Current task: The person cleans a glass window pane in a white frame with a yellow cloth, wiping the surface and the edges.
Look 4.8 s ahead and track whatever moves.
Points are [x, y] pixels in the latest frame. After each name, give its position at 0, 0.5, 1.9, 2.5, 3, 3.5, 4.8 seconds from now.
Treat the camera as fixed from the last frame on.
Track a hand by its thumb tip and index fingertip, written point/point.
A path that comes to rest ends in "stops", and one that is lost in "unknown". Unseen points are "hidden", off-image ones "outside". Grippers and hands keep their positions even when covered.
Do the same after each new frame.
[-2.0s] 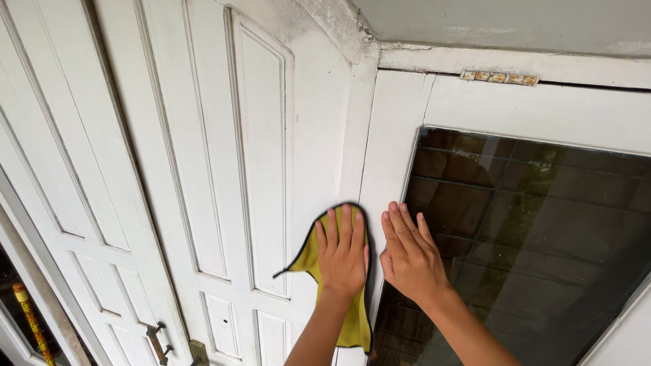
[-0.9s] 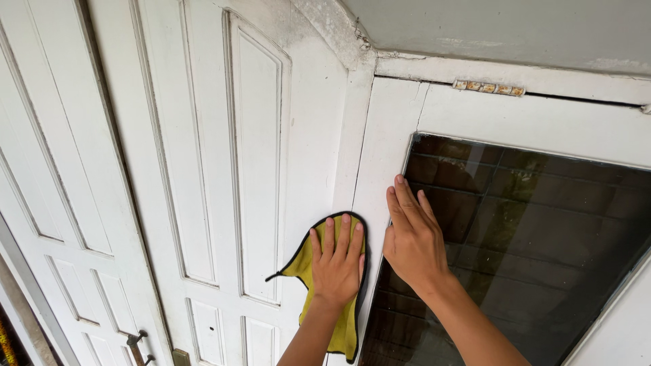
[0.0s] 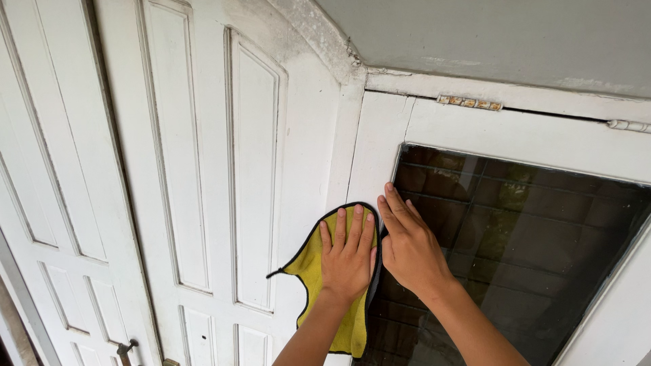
yellow and grey cloth: [336, 274] [345, 216] [326, 237] [338, 220] [362, 205] [425, 222] [414, 259]
left hand: [374, 244]/[370, 212] [386, 173]/[382, 136] [356, 194]/[346, 159] [375, 174]/[365, 137] [418, 155]/[410, 113] [466, 168]/[473, 124] [368, 211]/[376, 177]
right hand: [392, 227]/[383, 196] [402, 206]/[401, 160] [398, 207]/[396, 160] [403, 210]/[396, 161] [433, 213]/[425, 165] [472, 180]/[479, 148] [382, 221]/[390, 188]

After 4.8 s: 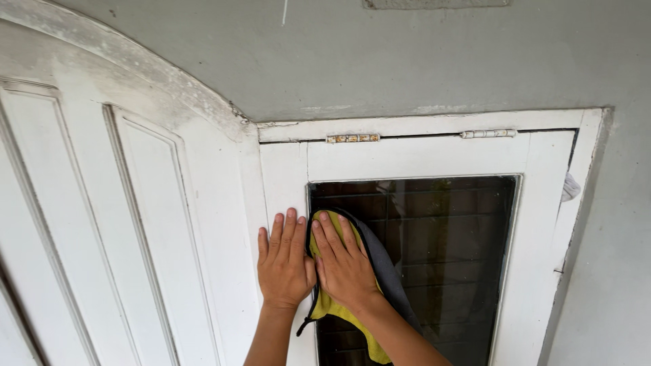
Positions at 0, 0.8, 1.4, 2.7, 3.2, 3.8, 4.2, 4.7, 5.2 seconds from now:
yellow and grey cloth: [354, 285] [483, 303] [354, 299] [353, 329] [356, 363] [362, 297] [362, 354] [369, 301] [373, 267]
left hand: [301, 250]/[300, 216] [296, 259]/[294, 226] [299, 260]/[295, 228] [301, 265]/[296, 231] stops
right hand: [318, 255]/[317, 223] [453, 254]/[474, 226] [320, 275]/[315, 241] [326, 303]/[329, 272] [325, 343]/[322, 313] [324, 271]/[320, 236] [325, 333]/[322, 304] [328, 282]/[323, 247] [330, 245]/[323, 209]

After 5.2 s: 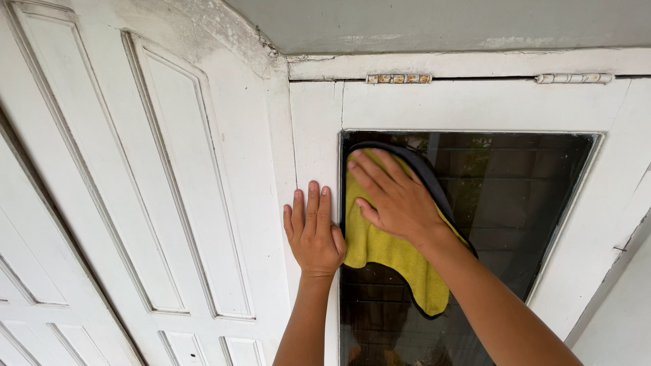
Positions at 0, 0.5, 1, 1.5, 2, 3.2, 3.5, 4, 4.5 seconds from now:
yellow and grey cloth: [404, 226] [399, 218] [433, 226] [515, 247] [380, 222] [398, 256] [374, 266] [478, 290] [487, 326]
left hand: [324, 222]/[324, 188] [324, 221]/[323, 187] [324, 222]/[323, 187] [324, 224]/[319, 188] [321, 212]/[318, 188] [320, 223]/[316, 189] [320, 222]/[316, 191] [319, 223]/[314, 190] [313, 223]/[309, 192]
right hand: [358, 200]/[354, 161] [355, 187]/[349, 151] [394, 198]/[394, 160] [530, 188]/[551, 164] [339, 197]/[340, 159] [363, 211]/[387, 182] [345, 230]/[358, 199] [454, 248]/[477, 223] [482, 286]/[485, 263]

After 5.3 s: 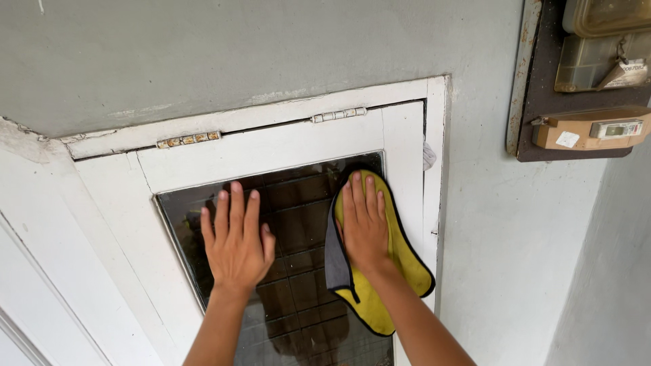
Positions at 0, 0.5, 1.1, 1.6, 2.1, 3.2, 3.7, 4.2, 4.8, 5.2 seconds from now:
yellow and grey cloth: [374, 252] [375, 298] [367, 286] [371, 251] [373, 291] [299, 332] [262, 352] [371, 316] [321, 324] [260, 346]
left hand: [262, 224]/[253, 193] [258, 186]/[243, 147] [261, 189]/[242, 150] [263, 191]/[242, 152] [257, 200]/[233, 163] [191, 313]/[175, 286] stops
right hand: [339, 216]/[348, 182] [342, 271]/[350, 243] [342, 260]/[351, 227] [333, 215]/[344, 178] [341, 265]/[350, 235] [270, 310]/[277, 283] [237, 341]/[232, 315] [350, 295]/[359, 269] [297, 293]/[304, 269] [231, 324]/[229, 297]

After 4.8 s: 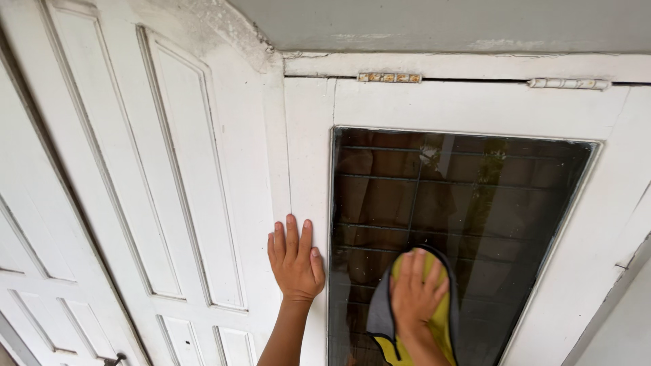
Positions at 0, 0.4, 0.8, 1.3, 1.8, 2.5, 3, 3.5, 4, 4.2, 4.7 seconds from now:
yellow and grey cloth: [415, 310] [359, 304] [363, 331] [398, 287] [375, 277] [454, 298] [382, 320] [453, 324] [404, 312] [367, 304] [492, 336]
right hand: [396, 271]/[412, 250] [336, 274]/[342, 249] [337, 317]/[334, 295] [353, 272]/[337, 243] [351, 244]/[362, 211] [445, 254]/[469, 228] [372, 274]/[378, 257] [442, 288]/[459, 266] [416, 273]/[426, 260] [350, 279]/[363, 258] [470, 291]/[488, 270]

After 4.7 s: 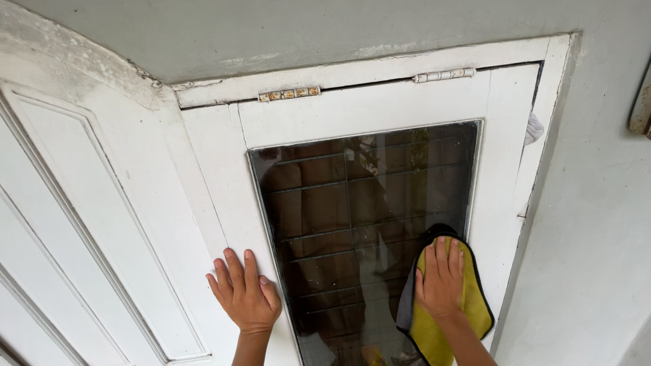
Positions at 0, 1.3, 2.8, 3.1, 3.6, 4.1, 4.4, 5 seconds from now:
yellow and grey cloth: [446, 302] [448, 253] [435, 222] [390, 224] [421, 216] [427, 231] [394, 230] [313, 234]
left hand: [259, 278]/[247, 250] [255, 278]/[235, 250] [264, 254]/[247, 229] [262, 253]/[248, 227] stops
right hand: [420, 267]/[430, 244] [434, 227]/[439, 188] [435, 169]/[441, 138] [375, 178]/[362, 145] [385, 183]/[395, 141] [431, 170]/[434, 149] [384, 174]/[379, 148] [267, 201]/[265, 163]

